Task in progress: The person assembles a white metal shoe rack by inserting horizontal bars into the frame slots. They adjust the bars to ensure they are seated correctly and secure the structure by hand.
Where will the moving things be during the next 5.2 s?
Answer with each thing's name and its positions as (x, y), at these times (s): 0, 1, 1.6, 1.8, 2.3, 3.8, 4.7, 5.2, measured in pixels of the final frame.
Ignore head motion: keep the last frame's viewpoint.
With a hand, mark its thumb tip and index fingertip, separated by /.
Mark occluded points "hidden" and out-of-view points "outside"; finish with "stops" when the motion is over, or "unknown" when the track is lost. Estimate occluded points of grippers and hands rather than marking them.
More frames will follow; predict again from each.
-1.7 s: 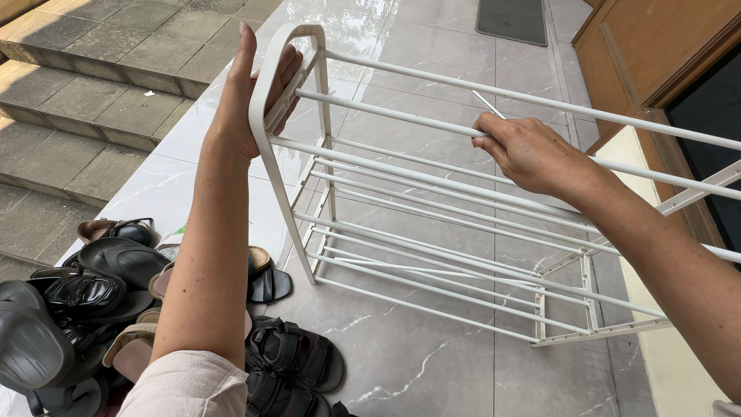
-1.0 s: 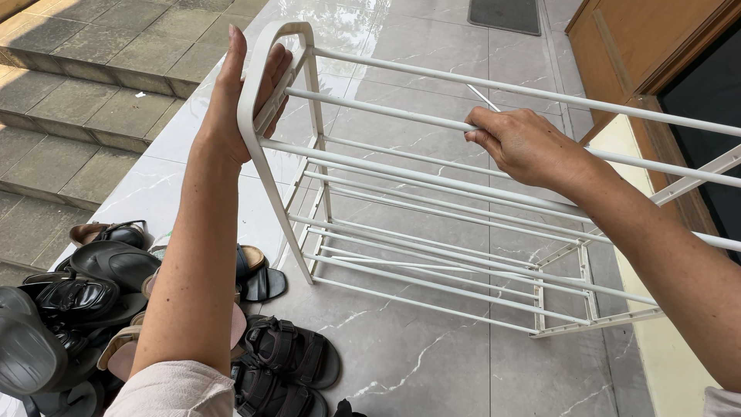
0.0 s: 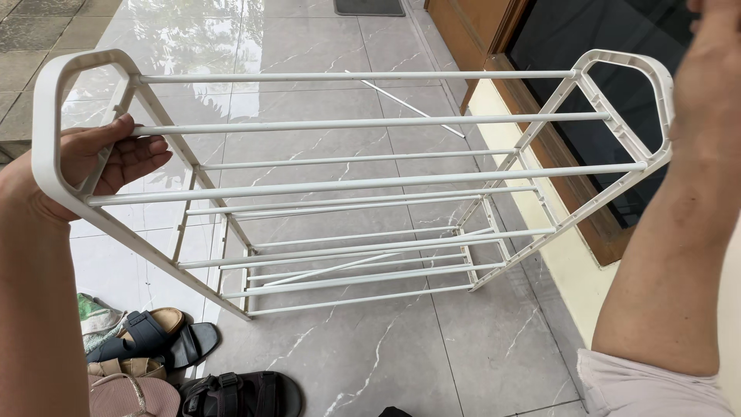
left hand: (124, 117)/(147, 132) (118, 118)/(132, 133) (118, 117)/(136, 137) (113, 119)/(136, 137) (73, 116)/(139, 133) (78, 130)/(97, 100) outside/(106, 100) outside/(81, 93)
right hand: (698, 17)/(682, 17) (592, 83)/(572, 99) (596, 81)/(574, 92) (598, 86)/(574, 92) (627, 84)/(577, 93) (706, 108)/(600, 91) (702, 96)/(599, 88) (686, 111)/(610, 105)

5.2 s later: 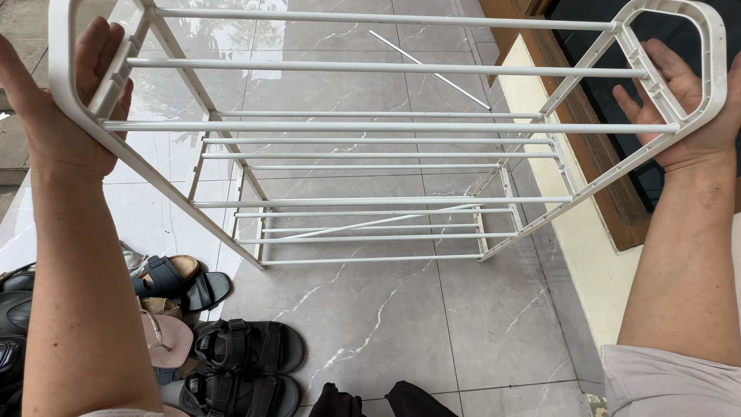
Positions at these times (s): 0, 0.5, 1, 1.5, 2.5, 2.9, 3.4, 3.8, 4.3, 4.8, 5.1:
white metal shoe rack: (380, 156) (380, 151) (380, 151) (370, 145) (371, 146) (372, 146) (374, 146) (374, 146) (375, 148) stops
white metal bar: (380, 221) (380, 221) (380, 221) (385, 215) (389, 197) (390, 192) (390, 191) (389, 191) (388, 190) (373, 192) (372, 191)
left hand: outside/(97, 18) (39, 155)/(108, 126) (160, 205)/(191, 201) (200, 205)/(223, 203) (232, 186)/(229, 197) (243, 189)/(242, 190) (241, 179)/(248, 186) (240, 180)/(249, 188) (247, 181)/(253, 187) (240, 185)/(246, 191) (239, 186)/(245, 191)
right hand: outside/(654, 68) (671, 198)/(652, 203) (423, 188)/(416, 186) (400, 214)/(400, 214) (388, 203)/(389, 206) (388, 198)/(390, 205) (388, 195)/(390, 203) (388, 195)/(389, 203) (379, 195)/(383, 201) (329, 191)/(330, 191) (297, 192)/(297, 187)

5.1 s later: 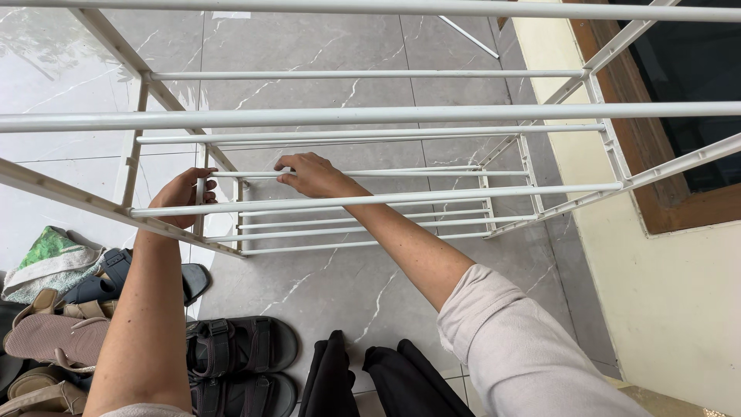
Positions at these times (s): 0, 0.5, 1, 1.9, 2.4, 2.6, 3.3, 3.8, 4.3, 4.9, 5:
white metal bar: (368, 174) (376, 180) (380, 185) (380, 186) (380, 185) (383, 186) (387, 186) (387, 186) (383, 187) (379, 191) (380, 192)
left hand: (205, 170)/(213, 176) (212, 167)/(222, 176) (209, 161)/(223, 169) (197, 168)/(222, 176) (197, 169)/(217, 179) (196, 169)/(209, 185) (193, 174)/(198, 182) (195, 176)/(200, 187) (194, 178)/(202, 177) (214, 185)/(216, 180) (211, 187)/(214, 180)
right hand: (277, 179)/(278, 171) (246, 182)/(244, 176) (247, 188)/(251, 191) (242, 189)/(251, 192) (240, 191)/(248, 194) (239, 191)/(251, 192) (243, 185)/(255, 188) (242, 186)/(254, 189) (240, 192)/(248, 190) (345, 202)/(339, 192) (424, 205)/(416, 201)

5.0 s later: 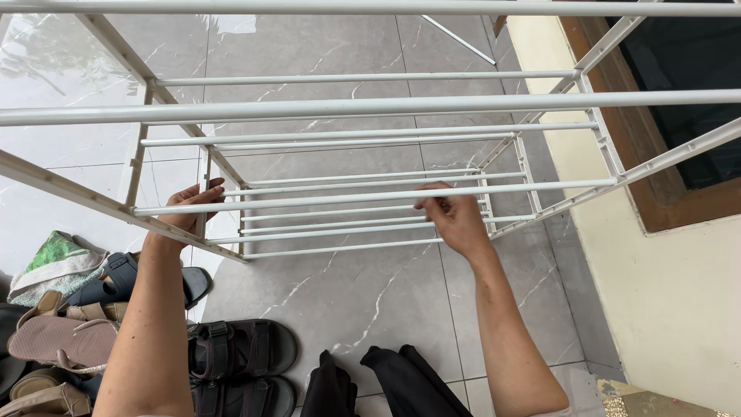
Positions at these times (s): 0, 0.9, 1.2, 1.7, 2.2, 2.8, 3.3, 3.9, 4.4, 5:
right hand: (424, 199)/(416, 196) (527, 148)/(505, 166) (523, 158)/(517, 175) (519, 164)/(516, 177) (517, 158)/(510, 173) (519, 172)/(513, 167) (521, 170)/(516, 173) (523, 172)/(516, 174) (524, 172)/(515, 176) (523, 164)/(516, 172)

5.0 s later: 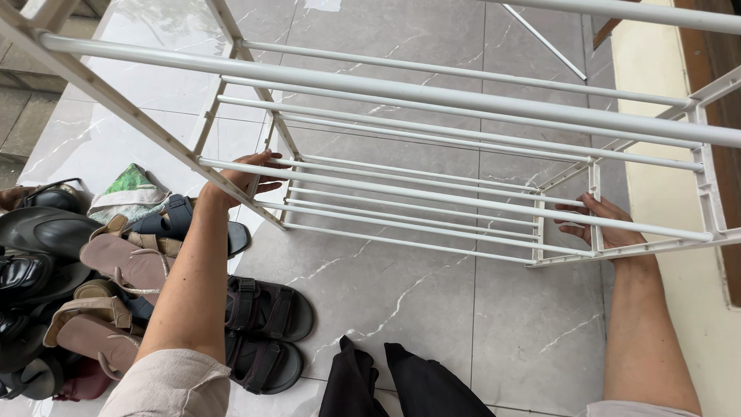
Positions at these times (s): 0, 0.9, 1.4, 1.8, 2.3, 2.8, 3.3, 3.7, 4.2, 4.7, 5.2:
left hand: (267, 151)/(281, 158) (271, 149)/(275, 158) (271, 151)/(275, 161) (248, 130)/(277, 154) (255, 132)/(280, 158) (252, 130)/(272, 154) (186, 174)/(199, 175) (266, 230)/(251, 217) (416, 298)/(414, 265) (474, 321)/(474, 287) (503, 317)/(496, 284)
right hand: (587, 194)/(576, 201) (593, 184)/(581, 196) (587, 192)/(573, 201) (587, 193)/(570, 204) (585, 197)/(573, 202) (600, 190)/(576, 205) (644, 242)/(612, 243) (537, 313)/(539, 295) (531, 345)/(525, 307) (534, 347)/(522, 304) (541, 296)/(557, 273)

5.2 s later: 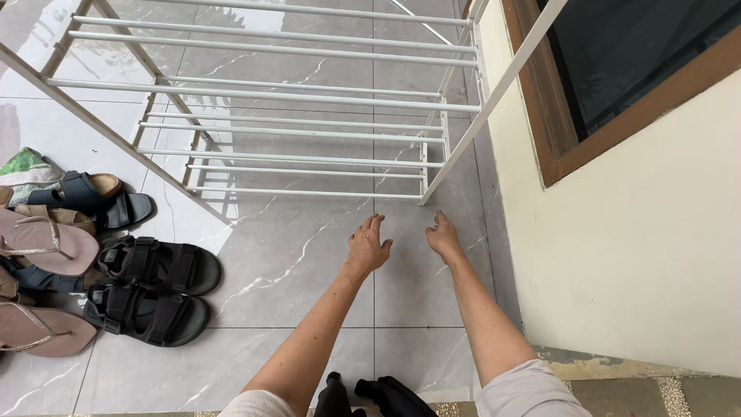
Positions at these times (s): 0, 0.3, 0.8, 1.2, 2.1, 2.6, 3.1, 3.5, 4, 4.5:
white metal shoe rack: (289, 75) (292, 92) (275, 100) (259, 101) (255, 85) (264, 83) (275, 76) (283, 69) stops
white metal bar: (421, 22) (421, 22) (421, 22) (421, 22) (421, 22) (421, 22) (421, 22) (421, 22) (421, 22) (403, 31)
left hand: (389, 245)/(381, 218) (387, 238)/(378, 210) (384, 235)/(378, 206) (403, 221)/(404, 210) (428, 209)/(406, 158) (421, 194)/(405, 147) (431, 207)/(411, 161) (418, 180)/(410, 133) (424, 203)/(397, 146) (420, 204)/(394, 147)
right hand: (427, 229)/(439, 210) (416, 204)/(424, 187) (398, 196)/(401, 181) (386, 187)/(387, 173) (404, 142)/(411, 122) (376, 138)/(385, 135) (373, 125)/(380, 126) (379, 115)/(380, 118) (408, 83)/(416, 77) (419, 83)/(425, 60)

